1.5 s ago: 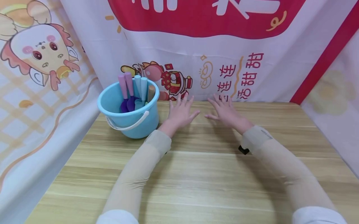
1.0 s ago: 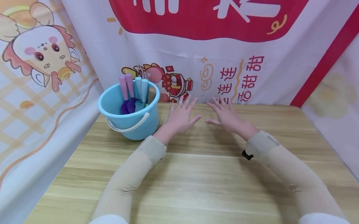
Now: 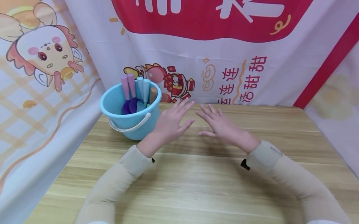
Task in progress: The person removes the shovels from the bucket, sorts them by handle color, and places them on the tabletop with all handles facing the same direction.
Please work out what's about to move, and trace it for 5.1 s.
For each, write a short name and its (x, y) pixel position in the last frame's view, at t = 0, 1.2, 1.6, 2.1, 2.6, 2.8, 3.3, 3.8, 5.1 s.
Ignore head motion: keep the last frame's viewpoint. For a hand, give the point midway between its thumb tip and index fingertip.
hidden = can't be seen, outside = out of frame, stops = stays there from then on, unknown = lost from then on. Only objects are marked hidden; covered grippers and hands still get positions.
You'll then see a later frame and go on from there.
left hand: (191, 111) (144, 92) (124, 89) (109, 87) (99, 85) (96, 85) (93, 90) (95, 94) (99, 98)
right hand: (194, 122) (184, 112) (179, 111) (173, 106) (168, 102) (166, 102) (159, 102) stops

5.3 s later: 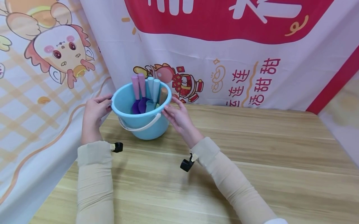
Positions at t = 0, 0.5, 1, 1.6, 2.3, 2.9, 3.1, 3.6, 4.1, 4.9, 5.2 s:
light blue plastic bucket: (143, 112) (145, 113) (147, 114) (150, 115) (154, 116) (159, 117) (160, 117) (163, 118) (165, 118) (169, 120) (174, 122)
green shovel with wooden handle: (164, 98) (166, 99) (167, 101) (170, 102) (174, 104) (179, 105) (180, 106) (183, 107) (185, 108) (189, 111) (195, 113)
green shovel with wooden handle: (161, 99) (163, 100) (164, 102) (167, 103) (171, 104) (175, 106) (176, 107) (179, 107) (181, 109) (185, 112) (190, 114)
left hand: (110, 97) (112, 98) (114, 98) (117, 98) (121, 99) (125, 99) (126, 99) (129, 100) (131, 101) (136, 106) (141, 106)
right hand: (166, 101) (169, 101) (170, 102) (174, 103) (178, 104) (183, 106) (185, 107) (188, 108) (191, 109) (197, 111) (203, 113)

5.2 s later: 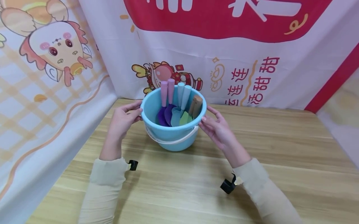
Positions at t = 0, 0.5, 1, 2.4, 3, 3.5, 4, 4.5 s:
light blue plastic bucket: (173, 121) (176, 122) (177, 122) (182, 122) (186, 122) stops
green shovel with wooden handle: (194, 112) (197, 114) (197, 114) (202, 115) (206, 115) stops
green shovel with wooden handle: (190, 113) (192, 114) (192, 114) (196, 113) (200, 114) stops
left hand: (140, 105) (143, 106) (143, 105) (148, 105) (152, 105) (153, 105) (157, 98) (164, 100)
right hand: (203, 111) (205, 112) (206, 112) (211, 110) (216, 111) (217, 110) (216, 106) (214, 100)

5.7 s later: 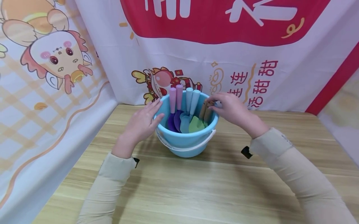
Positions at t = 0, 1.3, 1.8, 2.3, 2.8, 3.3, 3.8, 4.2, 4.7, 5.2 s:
green shovel with wooden handle: (206, 119) (205, 118) (204, 116) (204, 115) (202, 115) (202, 119) (201, 116) (200, 114) (202, 111) (205, 108)
green shovel with wooden handle: (200, 118) (199, 118) (198, 117) (196, 116) (193, 119) (196, 118) (191, 119) (176, 129) stops
right hand: (205, 106) (201, 104) (199, 103) (200, 101) (198, 104) (197, 106) (197, 104) (198, 101) (202, 95) (206, 91)

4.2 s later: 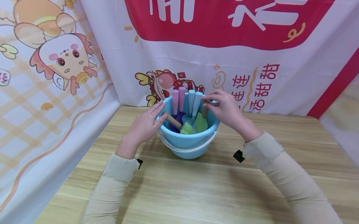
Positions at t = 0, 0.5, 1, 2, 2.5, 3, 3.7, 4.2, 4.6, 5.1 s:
green shovel with wooden handle: (203, 116) (205, 112) (208, 110) (216, 104) (227, 95) (241, 88) (261, 85) (268, 93) (263, 102) (261, 108)
right hand: (201, 103) (205, 97) (209, 93) (225, 85) (242, 74) (264, 66) (293, 65) (298, 77) (292, 88) (286, 97)

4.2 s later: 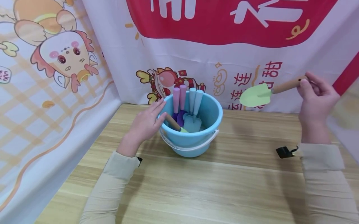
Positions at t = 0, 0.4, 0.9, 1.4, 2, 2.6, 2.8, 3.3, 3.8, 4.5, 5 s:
green shovel with wooden handle: (270, 91) (265, 101) (263, 107) (261, 113) (257, 121) (255, 125) (254, 126) stops
right hand: (301, 75) (295, 87) (289, 95) (284, 105) (277, 114) (274, 117) (272, 118) (271, 121) unknown

